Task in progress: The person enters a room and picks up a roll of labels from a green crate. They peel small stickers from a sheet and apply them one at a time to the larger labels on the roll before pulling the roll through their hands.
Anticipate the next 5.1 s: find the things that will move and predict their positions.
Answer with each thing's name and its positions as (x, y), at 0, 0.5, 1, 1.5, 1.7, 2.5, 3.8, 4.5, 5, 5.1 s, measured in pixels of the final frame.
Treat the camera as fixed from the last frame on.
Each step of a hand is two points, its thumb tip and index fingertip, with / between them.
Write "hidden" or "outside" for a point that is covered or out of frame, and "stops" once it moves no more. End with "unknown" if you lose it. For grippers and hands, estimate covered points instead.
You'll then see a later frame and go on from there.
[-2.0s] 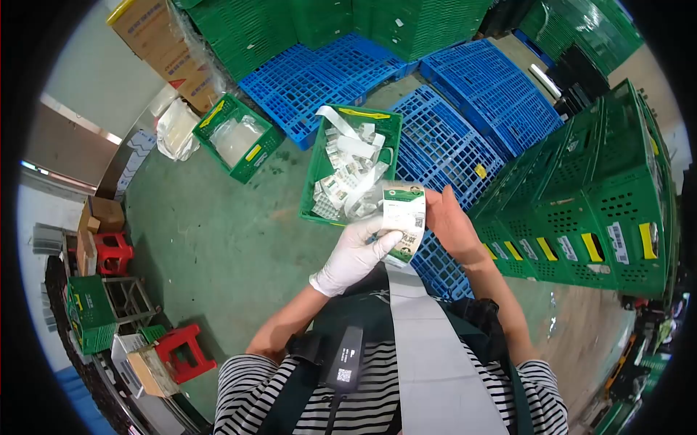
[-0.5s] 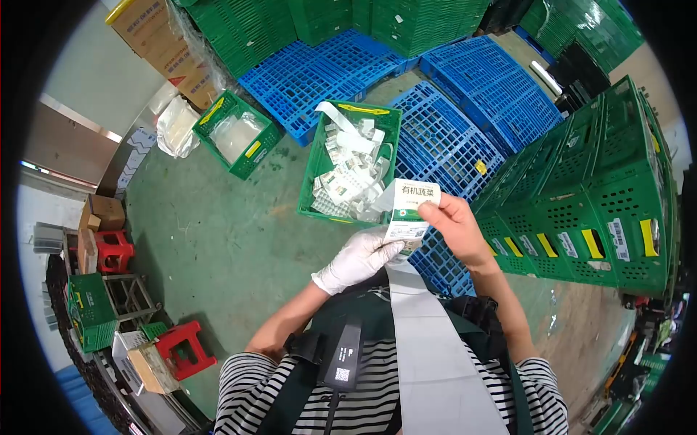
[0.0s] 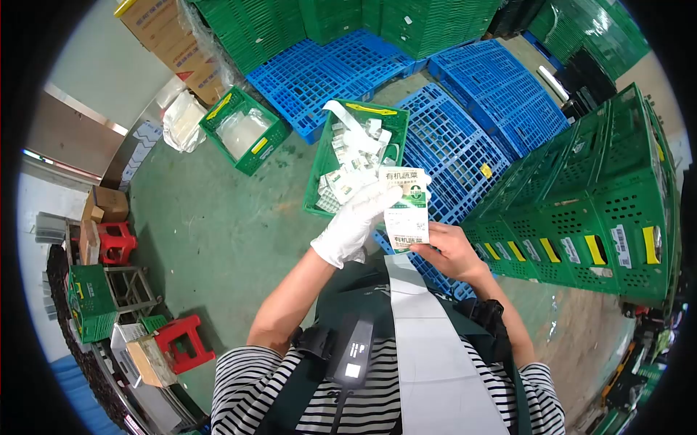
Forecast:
long strip of printed vegetable labels: (405, 211) (419, 221) (407, 225) (407, 218) (414, 221) (404, 215) (406, 221) (406, 224) (403, 228) (403, 231)
left hand: (395, 187)/(413, 174) (414, 247)/(425, 239) (389, 221)/(414, 211) (410, 211)/(425, 206) (418, 248)/(430, 241) (405, 203)/(421, 197) (407, 207)/(421, 203) (396, 251)/(413, 238) (400, 207)/(419, 198) (408, 220)/(425, 214)
right hand: (413, 249)/(409, 236) (452, 192)/(414, 198) (414, 240)/(403, 226) (426, 240)/(411, 229) (450, 196)/(413, 199) (415, 250)/(409, 235) (420, 251)/(408, 238) (419, 226)/(408, 217) (418, 260)/(415, 252) (426, 253)/(415, 243)

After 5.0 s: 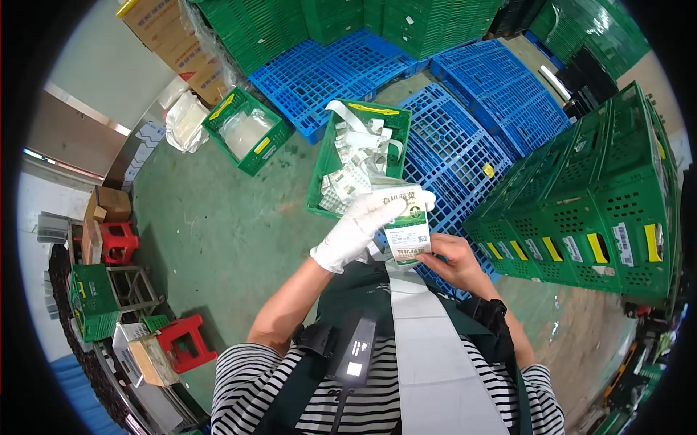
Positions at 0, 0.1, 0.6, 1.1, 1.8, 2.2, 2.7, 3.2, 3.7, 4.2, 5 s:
long strip of printed vegetable labels: (406, 225) (406, 228) (410, 224) (398, 232) (404, 229) (404, 244) (396, 256) (383, 240) (386, 237) (401, 234) (395, 256)
left hand: (403, 203)/(422, 195) (411, 217)/(428, 211) (407, 266)/(421, 256) (387, 198)/(411, 194) (411, 264)/(425, 260) (387, 236)/(410, 227) (392, 222)/(405, 226) (391, 274)/(406, 272) (368, 264)/(388, 237) (400, 231)/(416, 229) (393, 227)/(381, 187)
right hand: (421, 258)/(418, 249) (429, 251)/(418, 241) (423, 211)/(405, 208) (413, 271)/(410, 262) (421, 213)/(403, 213) (418, 257)/(414, 253) (415, 282)/(416, 275) (414, 194)/(375, 208) (394, 253)/(383, 240) (416, 259)/(404, 248) (406, 260)/(409, 254)

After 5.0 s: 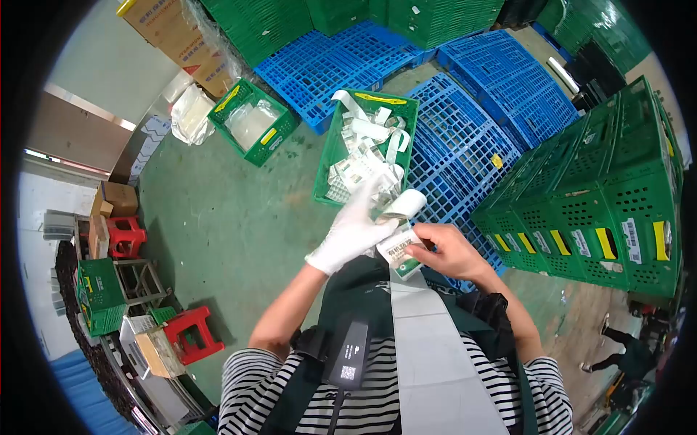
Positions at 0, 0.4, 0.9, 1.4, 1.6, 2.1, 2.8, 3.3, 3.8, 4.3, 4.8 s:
long strip of printed vegetable labels: (401, 246) (397, 210) (424, 248) (413, 206) (427, 218) (409, 212) (418, 221) (409, 221) (419, 229) (421, 220) (415, 222)
left hand: (398, 216)/(387, 176) (363, 132)/(375, 135) (399, 205)/(425, 221) (429, 225)/(432, 210) (439, 248)/(443, 223) (402, 200)/(418, 181) (418, 256)/(429, 249) (390, 199)/(416, 197) (417, 237)/(430, 234) (412, 251)/(422, 245) (411, 203)/(429, 199)
right hand: (411, 250)/(415, 244) (433, 265)/(445, 262) (444, 264)/(453, 259) (452, 241)/(445, 229) (445, 217)/(431, 209) (426, 246)/(435, 241) (452, 191)/(412, 202) (417, 254)/(410, 241) (457, 207)/(413, 215) (440, 201)/(420, 201) (426, 254)/(421, 245)

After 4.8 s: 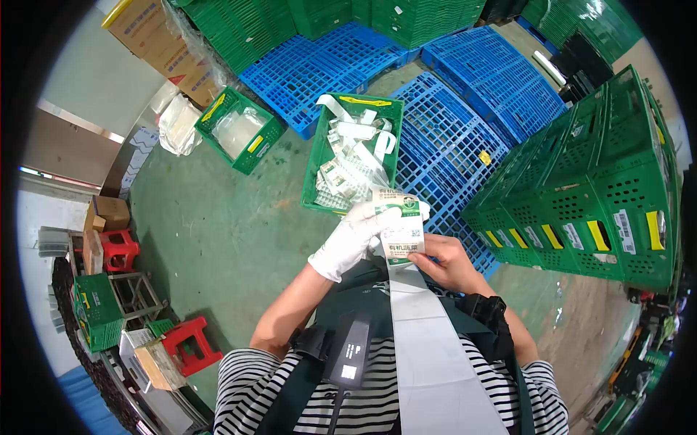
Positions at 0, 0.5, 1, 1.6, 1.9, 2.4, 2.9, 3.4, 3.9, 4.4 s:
long strip of printed vegetable labels: (400, 227) (406, 234) (397, 238) (394, 239) (388, 231) (388, 215) stops
left hand: (394, 210)/(412, 204) (409, 261)/(418, 249) (389, 214)/(408, 211) (399, 252)/(412, 244) (383, 216)/(395, 206) (368, 176)/(376, 163) (360, 168)/(366, 156) stops
right hand: (412, 258)/(408, 249) (420, 230)/(403, 225) (411, 273)/(410, 262) (422, 219)/(394, 237) (419, 224)/(393, 235) (420, 214)/(393, 229) (410, 218)/(390, 230) (401, 223)/(386, 228) (405, 212)/(387, 217) (402, 213)/(386, 218)

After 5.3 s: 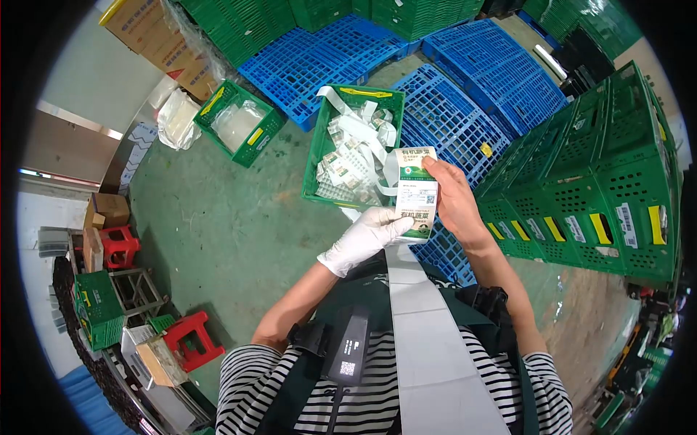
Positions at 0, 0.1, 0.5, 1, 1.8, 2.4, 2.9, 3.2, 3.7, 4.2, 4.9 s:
long strip of printed vegetable labels: (416, 195) (416, 194) (416, 196) (402, 205) (384, 193) (384, 192) (383, 192) (404, 199) (415, 189) (416, 193) (387, 190)
left hand: (412, 223)/(421, 220) (413, 223)/(421, 220) (413, 223)/(421, 220) (402, 205)/(411, 199) (363, 154)/(369, 146) (361, 152)/(365, 143) (361, 152)/(365, 144) (360, 158)/(391, 165) (411, 222)/(421, 215) (410, 217)/(420, 218) (384, 171)/(391, 164)
right hand: (429, 160)/(412, 167) (430, 161)/(414, 167) (430, 159)/(411, 163) (431, 162)/(397, 172) (403, 217)/(389, 216) (400, 211)/(387, 218) (401, 210)/(389, 216) (412, 191)/(396, 197) (425, 167)/(408, 166) (430, 161)/(413, 161) (423, 192)/(399, 205)

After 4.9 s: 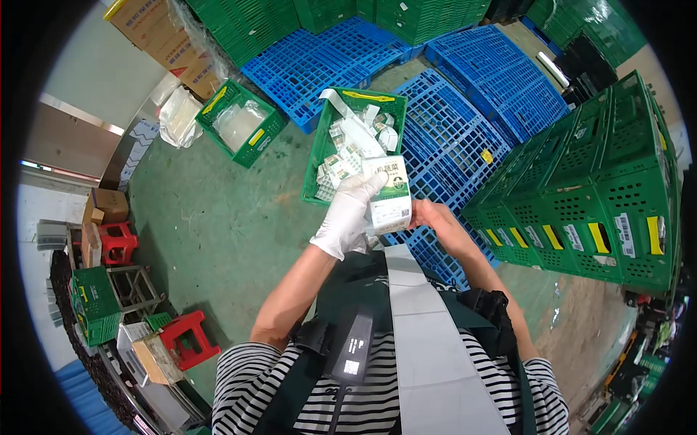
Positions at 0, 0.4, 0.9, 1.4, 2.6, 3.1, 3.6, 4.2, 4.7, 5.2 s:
long strip of printed vegetable labels: (388, 196) (383, 196) (416, 215) (432, 232) (436, 233) (403, 235) stops
short length of white-backed labels: (436, 348) (436, 348) (436, 348) (436, 348) (284, 175) (283, 189) (277, 193) (279, 187) (312, 171) (310, 173)
sheet of small green stickers: hidden hidden hidden (359, 159) (359, 159) (359, 159) (357, 158) (345, 149) (339, 196) (342, 204)
left hand: (386, 178)/(393, 171) (371, 164)/(377, 157) (379, 176)/(372, 177) (436, 202)/(428, 210) (279, 158)/(286, 159) (281, 179)/(276, 175) (286, 193)/(265, 190) (290, 186)/(285, 180) (323, 188)/(321, 183) (320, 193)/(319, 189)
right hand: (424, 199)/(400, 212) (399, 214)/(387, 218) (421, 201)/(412, 210) (441, 214)/(446, 226) (506, 189)/(512, 192) (361, 157)/(366, 155) (360, 158)/(366, 155) (348, 133)/(349, 130) (358, 186)/(357, 176) (361, 178)/(361, 178)

